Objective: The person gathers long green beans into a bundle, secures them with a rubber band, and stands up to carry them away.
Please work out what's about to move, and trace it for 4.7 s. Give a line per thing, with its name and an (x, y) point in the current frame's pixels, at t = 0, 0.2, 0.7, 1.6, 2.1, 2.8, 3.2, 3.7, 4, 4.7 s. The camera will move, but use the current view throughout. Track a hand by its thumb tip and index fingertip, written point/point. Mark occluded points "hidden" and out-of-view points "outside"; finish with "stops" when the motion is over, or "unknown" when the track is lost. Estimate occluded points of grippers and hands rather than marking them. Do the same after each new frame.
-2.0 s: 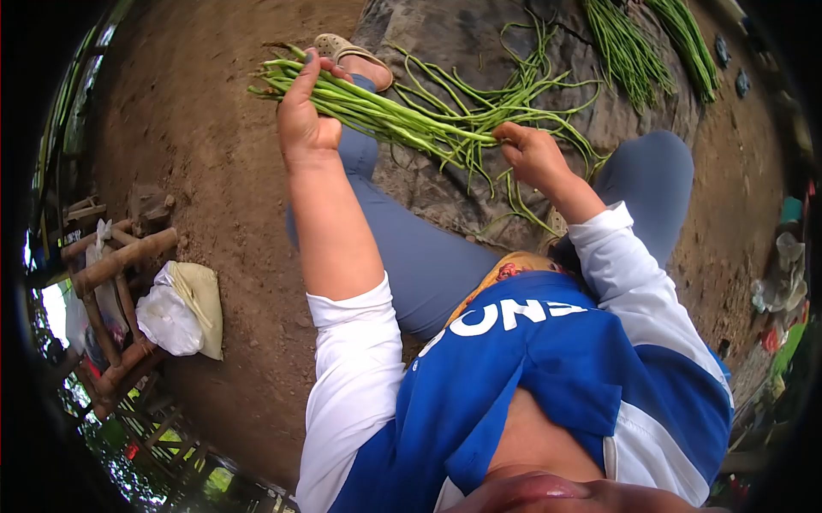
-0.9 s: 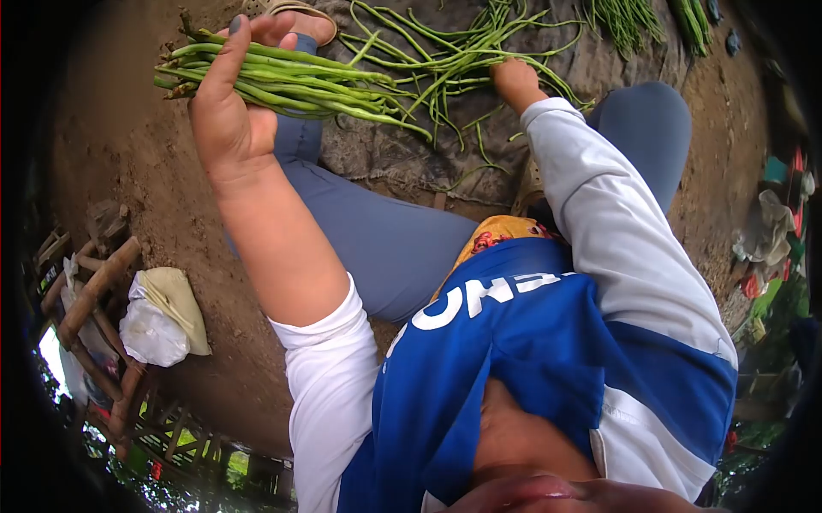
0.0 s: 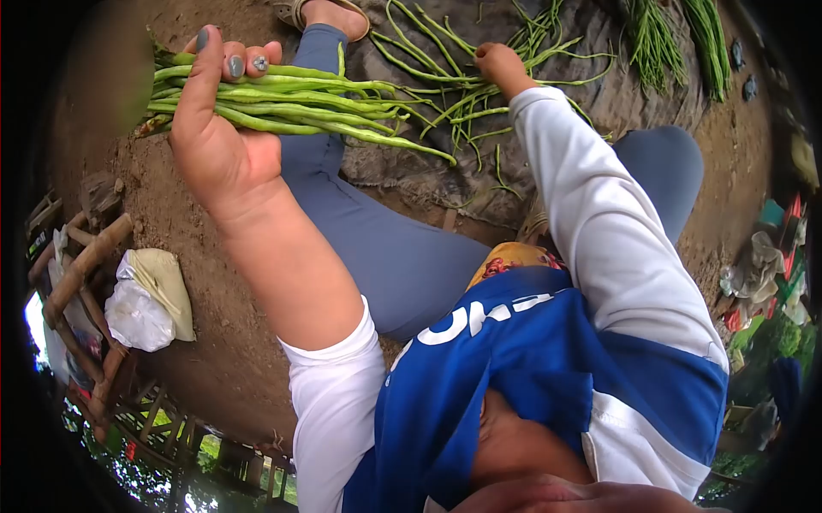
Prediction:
bundle of long green beans: (276, 103) (296, 101) (296, 99) (380, 83) (262, 105) (289, 109) (405, 91) (433, 106) (402, 98) (343, 105)
single long green bean: hidden hidden (470, 43) (419, 51) hidden hidden hidden hidden hidden hidden
single long green bean: hidden hidden hidden hidden hidden (496, 53) (477, 45) (499, 88) (535, 47) hidden
left hand: (207, 39)/(214, 51) (221, 32)/(234, 49) (217, 32)/(241, 48) (327, 2)/(341, 5) (139, 95)/(168, 86) (221, 57)/(213, 57) (395, 15)/(381, 0) (451, 35)/(442, 26) (397, 20)/(395, 17) (309, 20)/(305, 7)
right hand: (478, 59)/(478, 53) (493, 43)/(494, 36) (498, 53)/(495, 50) (478, 83)/(475, 68) (503, 103)/(500, 100) (504, 66)/(496, 64) (509, 66)/(482, 57) (505, 42)/(486, 40) (541, 23)/(529, 10) (509, 112)/(505, 109)

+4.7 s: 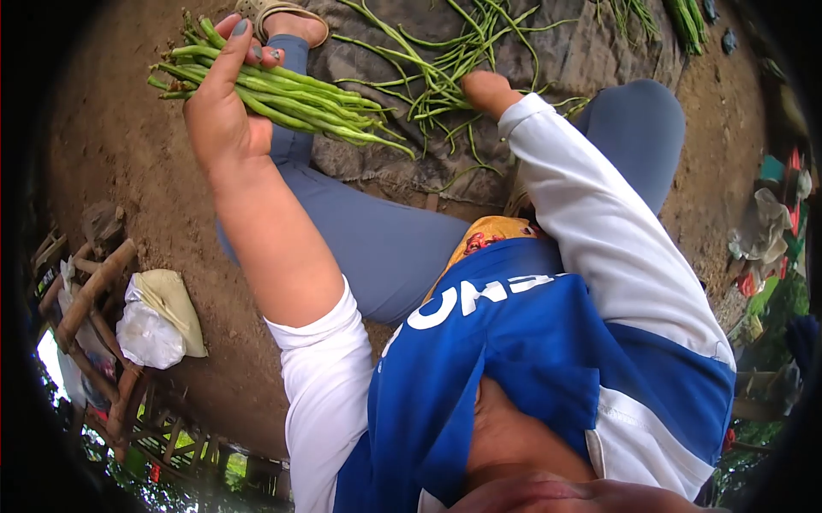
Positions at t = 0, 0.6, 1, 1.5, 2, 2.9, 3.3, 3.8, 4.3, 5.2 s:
bundle of long green beans: (283, 94) (279, 87) (274, 88) (291, 90) (283, 94) (284, 86) (293, 89) (293, 88) (321, 83) (312, 79)
single long green bean: hidden hidden (469, 13) outside hidden hidden hidden hidden hidden hidden
single long green bean: hidden hidden hidden hidden hidden hidden hidden hidden (466, 13) (382, 52)
left hand: (242, 31)/(242, 22) (247, 26)/(254, 35) (243, 28)/(249, 36) (257, 27)/(261, 34) (244, 28)/(246, 47) (256, 23)/(251, 28) (260, 24)/(257, 28) (259, 22)/(261, 27) (307, 13)/(303, 14) (280, 13)/(269, 18)
right hand: (473, 89)/(471, 87) (474, 40)/(462, 36) (482, 20)/(482, 13) outside outside (496, 49)/(493, 46) (508, 26)/(510, 17) (515, 8)/(515, 4) outside (427, 63)/(402, 70)

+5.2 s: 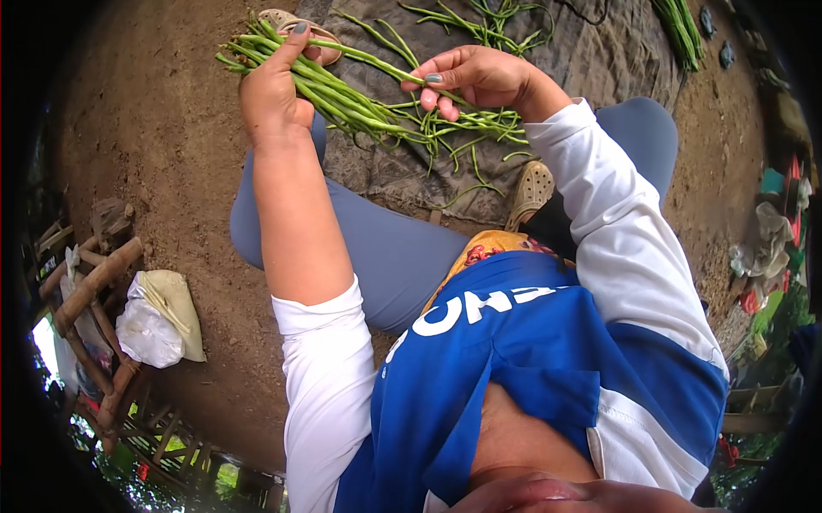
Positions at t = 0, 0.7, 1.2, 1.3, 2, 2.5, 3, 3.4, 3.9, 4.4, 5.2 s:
bundle of long green beans: (327, 92) (307, 100) (287, 105) (288, 102) (370, 103) (306, 90) (299, 99) (302, 95) (303, 94) (370, 91) (440, 112)
pile of loose green beans: (469, 115) (469, 115) (469, 115) (469, 115) (469, 115) (484, 85) (500, 66) (505, 49) stops
single long green bean: hidden hidden hidden (452, 84) (404, 60) hidden hidden hidden hidden hidden hidden
left hand: (302, 29)/(291, 33) (263, 41)/(259, 40) (212, 56)/(228, 63) (225, 51)/(235, 62) (332, 26)/(342, 25) (237, 39)/(252, 47) (224, 46)/(233, 61) (222, 48)/(234, 63) (218, 48)/(235, 65) (388, 50)/(384, 42) (475, 77)/(469, 69)
right hand: (432, 82)/(409, 88) (489, 8)/outside (464, 94)/(462, 92) (469, 87)/(468, 84) (418, 59)/(407, 52) (487, 96)/(486, 95) (507, 21)/(510, 9) (495, 104)/(496, 102) (449, 135)/(449, 132) outside outside

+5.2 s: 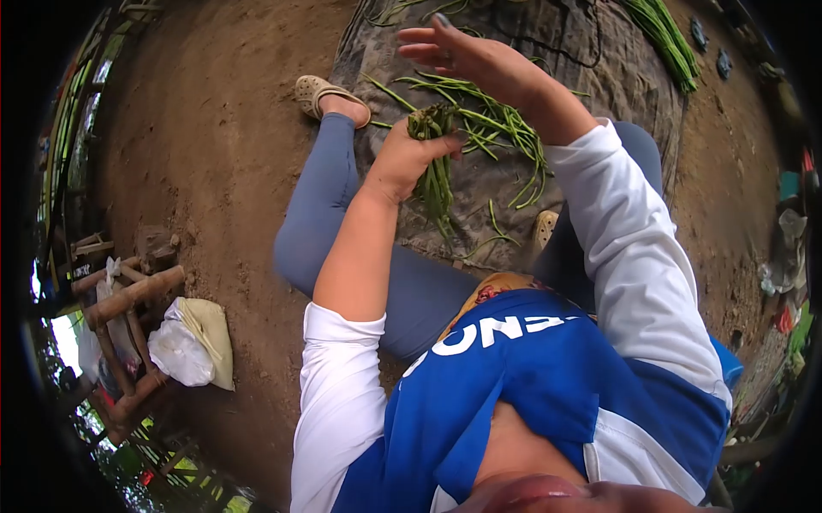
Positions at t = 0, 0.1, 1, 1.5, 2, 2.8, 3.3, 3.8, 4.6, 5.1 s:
bundle of long green beans: (435, 167) (437, 157) (291, 118) (106, 121) (76, 154) (143, 87) (187, 38) (189, 41) (164, 36) (209, 40)
left hand: (459, 136)/(456, 130) (444, 113)/(437, 115) (155, 59)/(159, 78) unknown
right hand: (439, 33)/(402, 46) (440, 71)/(413, 59) (488, 193)/(466, 180) (611, 184)/(606, 176) (595, 171)/(590, 164) (615, 155)/(607, 140) (383, 77)/(346, 49) (424, 83)/(397, 69) (425, 23)/(393, 6) (441, 64)/(425, 43)

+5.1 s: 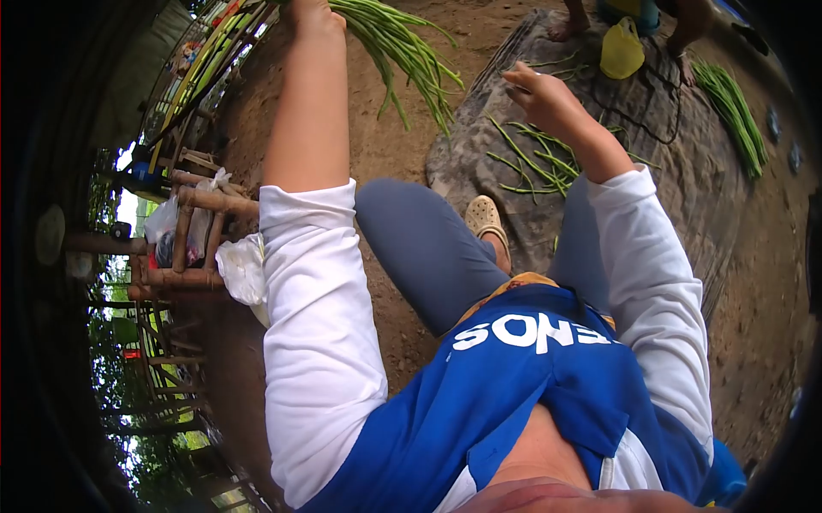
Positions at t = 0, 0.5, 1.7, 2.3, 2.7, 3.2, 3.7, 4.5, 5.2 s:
bundle of long green beans: (392, 41) (397, 53) (471, 96) (476, 91) (478, 82) (510, 77) (532, 99) (559, 145) (550, 96)
rubber band: hidden hidden hidden hidden (612, 144) (603, 93) outside hidden hidden
left hand: outside outside (445, 30)/(442, 42) (455, 31)/(455, 39) (458, 26)/(459, 32) (507, 27)/(497, 27) (565, 82)/(566, 73) (568, 115)/(576, 92) (558, 46)/(559, 31)
right hand: (512, 90)/(506, 78) (661, 233)/(660, 233) (672, 231)/(674, 226) (617, 157)/(624, 166) (612, 137)/(613, 137) (606, 94)/(605, 92) (545, 46)/outside (588, 120)/(551, 40) (569, 38)/(592, 34)

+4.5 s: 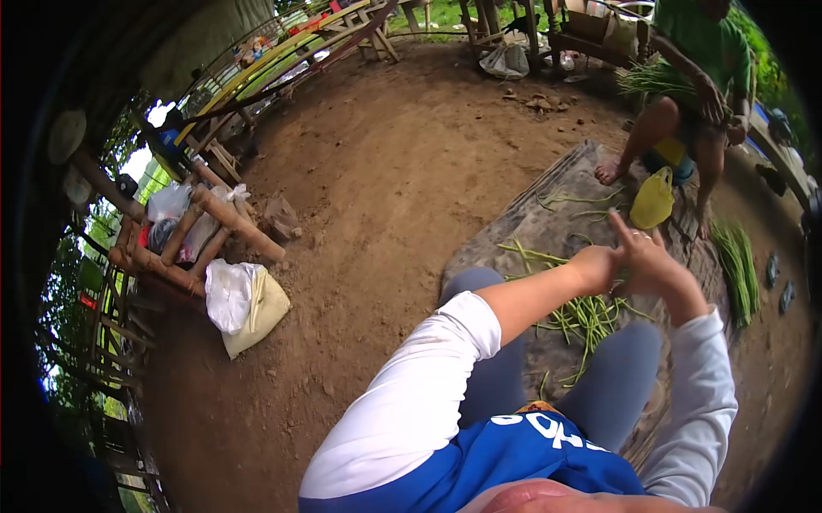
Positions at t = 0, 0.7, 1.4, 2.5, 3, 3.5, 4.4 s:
bundle of long green beans: (591, 305) (597, 259) (598, 268) (615, 288) (631, 305) (621, 273) (569, 270)
left hand: (605, 276)/(617, 256) (626, 223)/(629, 205) (617, 221)/(617, 203) (651, 242)/(656, 257) (654, 286)/(657, 281) (642, 256)/(640, 247) (574, 255)/(568, 252)
right hand: (625, 292)/(619, 211) (630, 206)/(644, 199) (704, 235)/(690, 218) (649, 240)/(666, 228) (678, 235)/(667, 226) (704, 302)/(710, 286) (634, 400)/(634, 403)

